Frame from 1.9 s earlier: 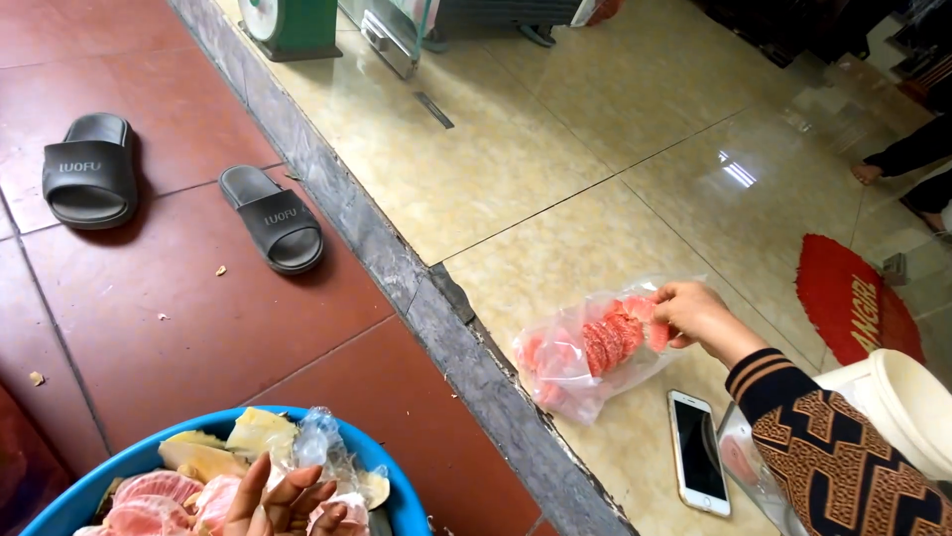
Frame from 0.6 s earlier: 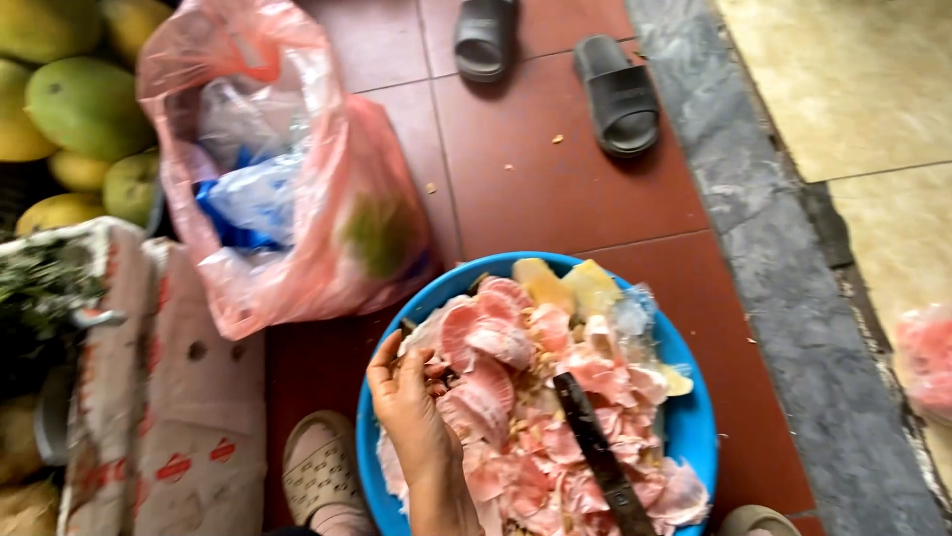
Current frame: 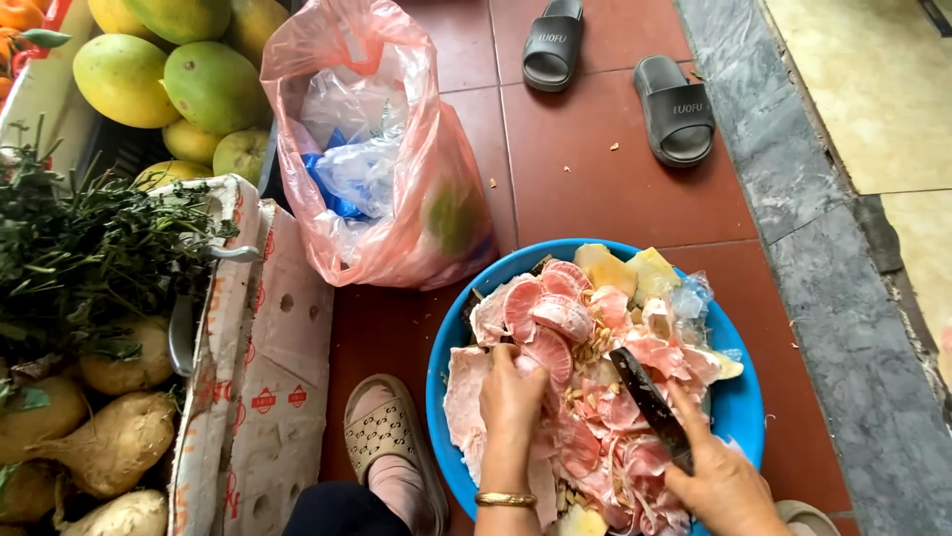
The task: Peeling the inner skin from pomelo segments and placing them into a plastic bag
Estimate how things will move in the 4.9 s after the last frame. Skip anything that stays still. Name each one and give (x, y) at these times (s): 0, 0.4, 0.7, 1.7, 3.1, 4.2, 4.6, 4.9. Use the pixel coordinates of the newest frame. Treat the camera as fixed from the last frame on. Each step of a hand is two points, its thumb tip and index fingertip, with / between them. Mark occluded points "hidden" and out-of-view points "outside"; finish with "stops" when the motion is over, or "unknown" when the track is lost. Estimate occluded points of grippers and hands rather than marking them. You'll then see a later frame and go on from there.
dark-bladed knife: (652, 402) (667, 413) (640, 438) (628, 406) (656, 365) (710, 332) (739, 348) (699, 376)
pink pomelo segment: (544, 357) (560, 367) (588, 364) (622, 347) (620, 362) (640, 383) (631, 382) (600, 347)
left hand: (537, 371)/(518, 355) (535, 337)/(535, 323) (558, 313)/(569, 302) (602, 313)/(607, 308) (617, 307)/(617, 313) (663, 339)/(658, 347) (652, 343)/(670, 351) (584, 302)/(607, 318)
right hand: (664, 469)/(672, 382) (689, 452)/(662, 383) (663, 482)/(634, 395) (647, 459)/(658, 363) (690, 425)/(700, 321) (767, 348)/(693, 315) (737, 306)/(705, 304) (738, 430)/(712, 338)

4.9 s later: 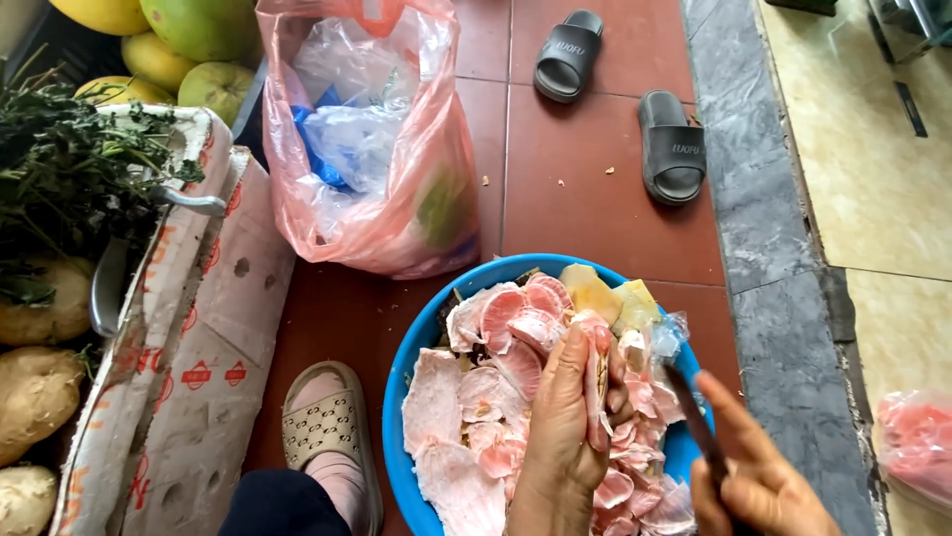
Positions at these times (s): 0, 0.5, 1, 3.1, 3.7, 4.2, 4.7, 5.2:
dark-bladed knife: (699, 429) (627, 439) (621, 420) hidden hidden hidden hidden (638, 510)
pink pomelo segment: (597, 380) (611, 366) (610, 359) hidden (664, 396) (641, 386) (608, 376) (581, 374)
thin pink pomelo membrane: hidden hidden hidden hidden (682, 400) (683, 396) (654, 409) (792, 372)
left hand: (580, 327)/(600, 347) (588, 329)/(598, 329) (592, 334)/(616, 342) (740, 444)/(765, 448) (596, 357)/(665, 347) (641, 362)/(651, 341) (600, 354)/(573, 339) (566, 337)/(577, 316)
right hand: (714, 484)/(696, 384) (640, 502)/(628, 411) (642, 493)/(639, 422) unknown

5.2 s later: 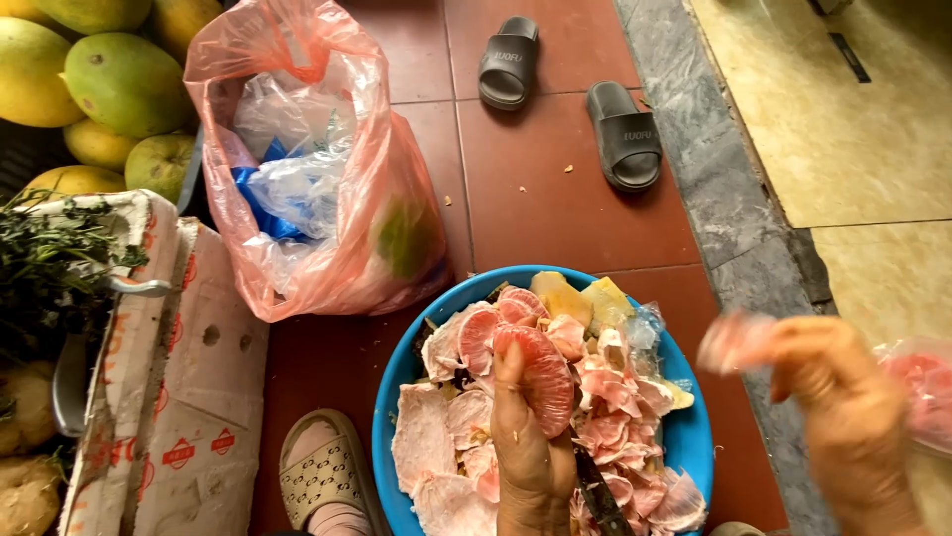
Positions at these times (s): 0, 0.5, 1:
pink pomelo segment: (538, 380) (596, 359) (598, 388)
left hand: (516, 346)/(528, 322) (575, 361)/(546, 336) (583, 358)/(582, 341)
right hand: (754, 349)/(733, 358) (626, 381)/(628, 340) (638, 370)/(626, 354)

